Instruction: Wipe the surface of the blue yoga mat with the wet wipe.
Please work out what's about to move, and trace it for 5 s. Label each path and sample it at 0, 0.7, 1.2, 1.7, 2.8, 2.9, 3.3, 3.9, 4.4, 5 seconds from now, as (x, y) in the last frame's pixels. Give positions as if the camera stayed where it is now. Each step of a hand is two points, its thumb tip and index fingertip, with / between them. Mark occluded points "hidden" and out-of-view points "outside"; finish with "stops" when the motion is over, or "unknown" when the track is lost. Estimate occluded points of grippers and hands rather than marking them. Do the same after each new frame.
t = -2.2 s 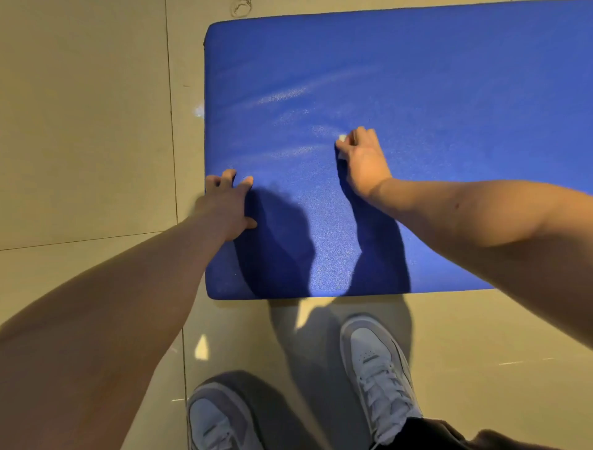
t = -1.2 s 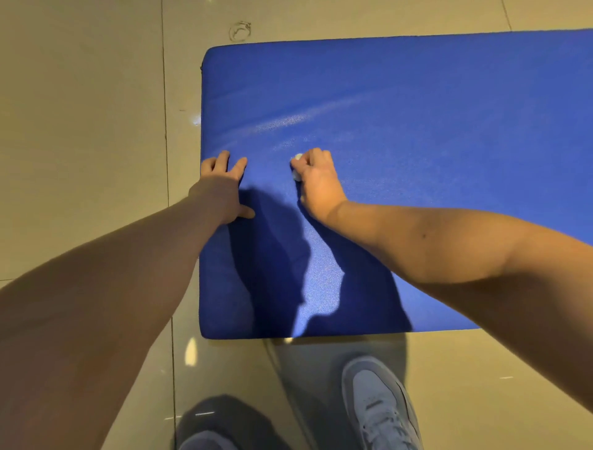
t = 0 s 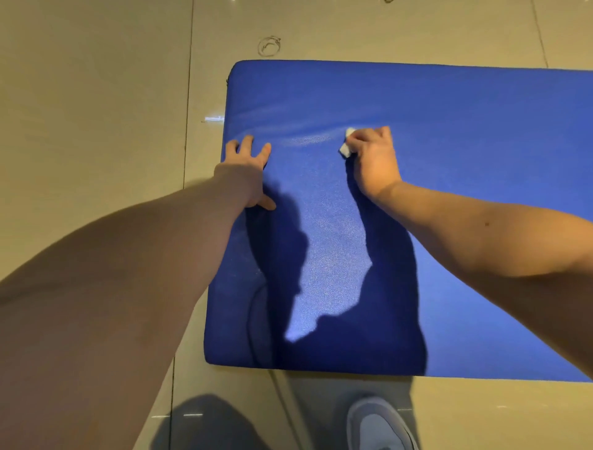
white wet wipe: (347, 144) (352, 118) (333, 106) (307, 93) (313, 70) (289, 70) (336, 69) (291, 92) (289, 195) (277, 215)
left hand: (275, 209)/(266, 140) (273, 211)/(266, 143) (273, 211)/(267, 140) (271, 210)/(268, 140) (273, 209)/(267, 139) (272, 208)/(267, 138) (271, 208)/(267, 136) (271, 208)/(266, 141) (264, 205)/(247, 171) (278, 236)/(281, 227)
right hand: (360, 155)/(349, 151) (365, 133)/(357, 126) (341, 122)/(320, 121) (301, 111)/(314, 98) (323, 76)/(316, 75) (298, 79)/(291, 79) (349, 70)/(343, 73) (309, 113)/(298, 119) (309, 201)/(301, 207) (302, 182)/(309, 159)

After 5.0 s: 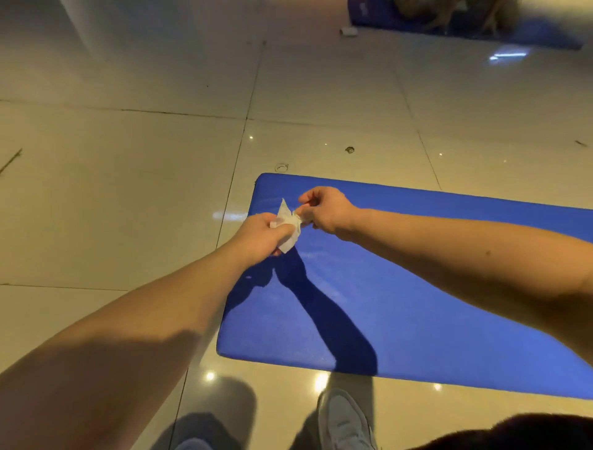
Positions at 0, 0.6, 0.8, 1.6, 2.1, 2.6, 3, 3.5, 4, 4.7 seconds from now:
white wet wipe: (288, 225) (283, 245) (278, 275) (283, 300) (292, 291) (281, 221) (283, 205) (294, 184) (283, 179) (287, 176)
left hand: (288, 231)/(289, 231) (274, 254)/(266, 261) (265, 264)/(257, 287) (274, 309)/(268, 274) (276, 276)/(276, 279) (266, 213)/(262, 212) (263, 212)/(262, 213) (258, 222)/(249, 215) stops
right hand: (299, 213)/(303, 206) (312, 243)/(306, 224) (301, 274)/(296, 255) (296, 291)/(296, 294) (295, 273)/(285, 283) (289, 216)/(288, 218) (291, 208)/(295, 207) (291, 194)/(292, 193) (267, 190)/(279, 183) (278, 187)/(288, 177)

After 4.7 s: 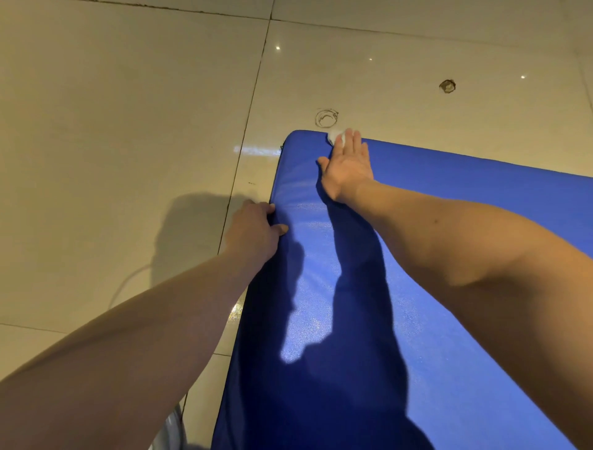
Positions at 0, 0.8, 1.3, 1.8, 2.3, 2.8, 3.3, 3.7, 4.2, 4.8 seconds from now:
white wet wipe: (336, 138) (311, 149) (326, 170) (318, 166) (319, 157) (273, 170) (359, 167) (271, 197) (372, 181) (325, 195)
left hand: (283, 225)/(270, 207) (281, 226)/(270, 208) (283, 227)/(270, 208) (282, 225)/(271, 207) (281, 225)/(270, 208) (280, 227)/(272, 216) (283, 226)/(270, 204) (280, 233)/(275, 231) (278, 234)/(270, 215) (272, 245)/(267, 229)
right hand: (319, 159)/(338, 138) (304, 178)/(309, 148) (344, 157)/(344, 154) (317, 161)/(316, 167) (333, 158)/(323, 156) (286, 175)/(279, 177) (369, 172)/(364, 171) (285, 199)/(278, 197) (374, 197)/(372, 186) (341, 206)/(336, 204)

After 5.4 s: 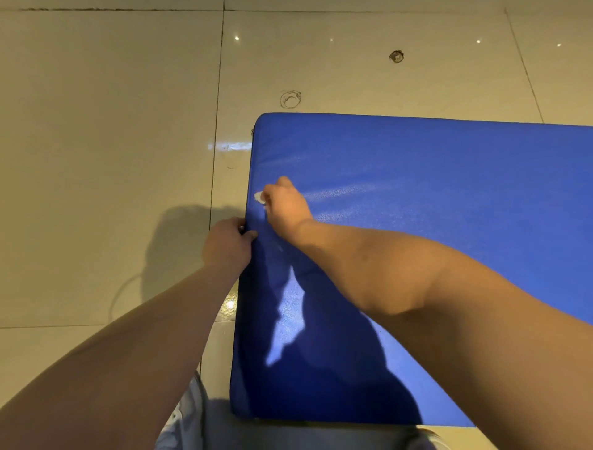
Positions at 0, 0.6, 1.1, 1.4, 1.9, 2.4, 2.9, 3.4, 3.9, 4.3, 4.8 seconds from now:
white wet wipe: (261, 197) (252, 215) (325, 208) (253, 240) (325, 226) (268, 254) (290, 253) (281, 266) (249, 288) (303, 282) (253, 296)
left hand: (251, 230)/(249, 227) (248, 246)/(245, 243) (246, 257)/(240, 255) (245, 265)/(240, 264) (244, 268)/(240, 266) (243, 269)/(237, 265) (242, 277)/(237, 275) (241, 289)/(235, 287) (238, 306)/(234, 301) (237, 309)/(233, 308) (239, 319)/(235, 321)
right hand: (280, 203)/(275, 202) (267, 222)/(262, 221) (331, 222)/(328, 213) (266, 246)/(261, 244) (331, 241)/(330, 231) (277, 263)/(279, 269) (297, 260)/(291, 257) (292, 271)/(290, 271) (254, 293)/(254, 291) (310, 290)/(308, 289) (265, 300)/(263, 298)

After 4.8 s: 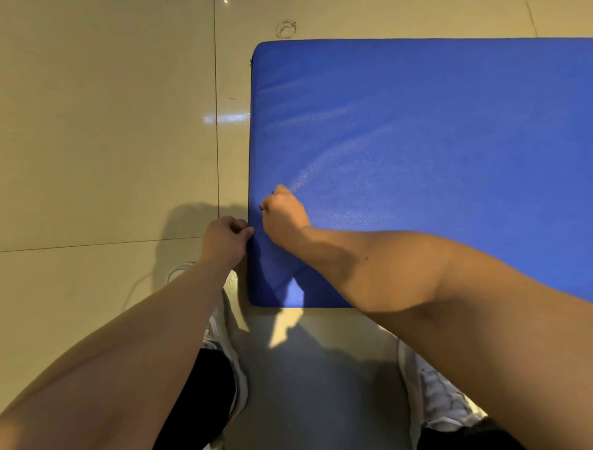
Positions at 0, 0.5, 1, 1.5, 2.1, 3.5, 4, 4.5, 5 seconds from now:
white wet wipe: (263, 207) (315, 203) (261, 225) (296, 236) (249, 240) (257, 253) (270, 310) (283, 263) (304, 227)
left hand: (252, 228)/(248, 229) (253, 232)/(249, 232) (250, 244)/(248, 247) (251, 256)/(248, 251) (249, 271)/(246, 270) (248, 287)/(246, 289) (250, 281)/(245, 279) (260, 286)/(258, 252) (273, 283)/(264, 261)
right hand: (273, 209)/(272, 210) (323, 207)/(319, 207) (270, 229)/(272, 237) (301, 240)/(303, 241) (256, 240)/(254, 239) (263, 254)/(262, 254) (284, 313)/(281, 315) (294, 273)/(294, 275) (314, 230)/(305, 228)

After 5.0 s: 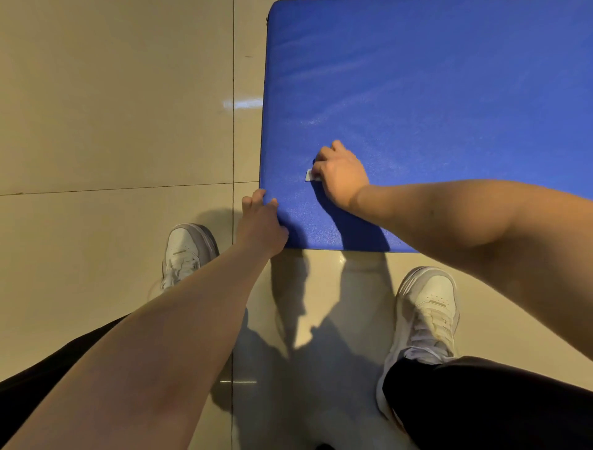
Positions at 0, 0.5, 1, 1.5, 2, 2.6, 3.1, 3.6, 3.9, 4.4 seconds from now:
white wet wipe: (312, 174) (312, 242) (317, 156) (304, 185) (318, 241) (328, 236) (380, 206) (403, 160) (468, 146) outside
left hand: (281, 224)/(273, 205) (292, 223)/(274, 202) (294, 225)/(274, 199) (293, 226)/(273, 199) (296, 228)/(287, 202) (305, 235)/(301, 211) (320, 222)/(310, 206) (398, 168)/(389, 168) (449, 160)/(439, 169) (576, 152)/(585, 154)
right hand: (321, 177)/(312, 176) (328, 245)/(317, 250) (331, 170)/(326, 169) (316, 191)/(309, 192) (332, 248)/(328, 247) (341, 243)/(335, 239) (389, 206)/(385, 202) (425, 156)/(414, 153) (498, 165)/(459, 127) outside

